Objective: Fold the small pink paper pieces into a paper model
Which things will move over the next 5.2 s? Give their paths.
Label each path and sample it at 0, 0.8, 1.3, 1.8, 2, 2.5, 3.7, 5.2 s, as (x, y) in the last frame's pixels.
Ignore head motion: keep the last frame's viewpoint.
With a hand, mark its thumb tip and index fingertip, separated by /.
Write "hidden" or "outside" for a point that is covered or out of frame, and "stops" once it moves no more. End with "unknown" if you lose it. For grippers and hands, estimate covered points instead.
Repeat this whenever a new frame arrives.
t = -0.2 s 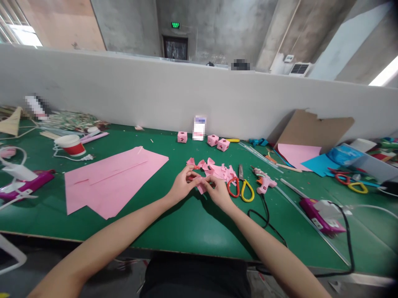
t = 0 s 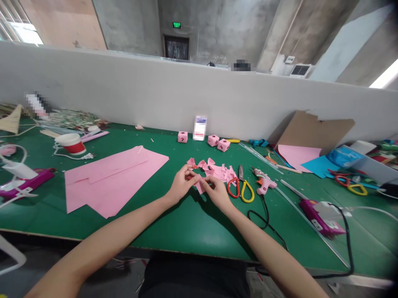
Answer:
right hand: (201, 180)/(201, 185) (202, 180)/(203, 185) (203, 181)/(203, 186) (204, 180)/(204, 185) (204, 179)/(205, 185) (205, 179)/(205, 182) (203, 180)/(203, 184) (204, 178)/(202, 177)

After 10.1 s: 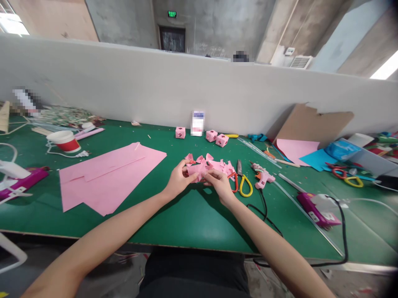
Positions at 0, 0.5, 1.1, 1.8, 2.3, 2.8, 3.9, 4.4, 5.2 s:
right hand: (202, 173)/(203, 176) (203, 172)/(203, 174) (201, 174)/(202, 178) (199, 176)/(199, 183) (198, 178)/(199, 184) (203, 172)/(204, 178) (200, 177)/(198, 174) (200, 176)/(199, 176) (200, 178)/(205, 180)

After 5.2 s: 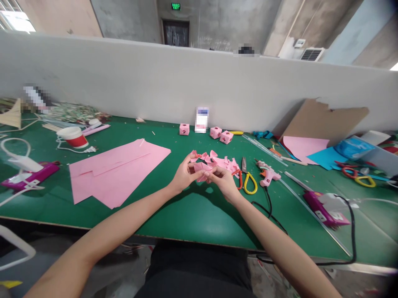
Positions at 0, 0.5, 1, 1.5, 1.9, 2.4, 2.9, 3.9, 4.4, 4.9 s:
right hand: (204, 174)/(209, 177) (205, 172)/(206, 175) (205, 172)/(207, 176) (205, 172)/(207, 173) (206, 171)/(208, 175) (214, 164)/(208, 172) (208, 170)/(207, 173) (204, 172)/(206, 181) (202, 175)/(205, 182) (203, 176)/(204, 181)

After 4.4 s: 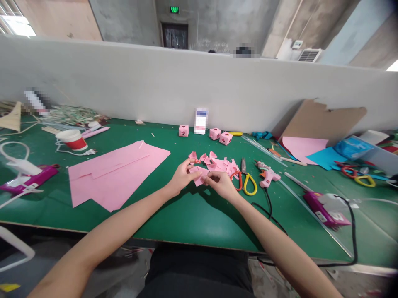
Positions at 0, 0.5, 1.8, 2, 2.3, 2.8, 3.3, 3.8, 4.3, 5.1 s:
right hand: (202, 177)/(204, 184) (202, 177)/(204, 183) (210, 169)/(205, 171) (208, 171)/(205, 171) (206, 173)/(203, 173) (205, 172)/(208, 177) (206, 173)/(205, 176) (205, 174)/(204, 175) (206, 173)/(205, 173) (208, 171)/(208, 175)

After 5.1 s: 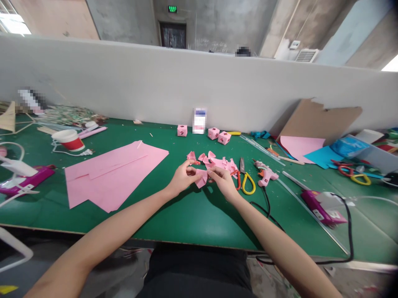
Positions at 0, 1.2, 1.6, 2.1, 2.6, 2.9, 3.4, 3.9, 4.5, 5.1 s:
small pink paper piece: (201, 178) (200, 175) (199, 174) (199, 170) (198, 171) (200, 172) (201, 173) (199, 171) stops
left hand: (204, 176)/(199, 166) (201, 172)/(196, 164) (201, 172)/(196, 163) (198, 168)/(195, 160) (201, 168)/(195, 162) (202, 171)/(196, 163) (203, 175)/(199, 165) (200, 172)/(197, 163) stops

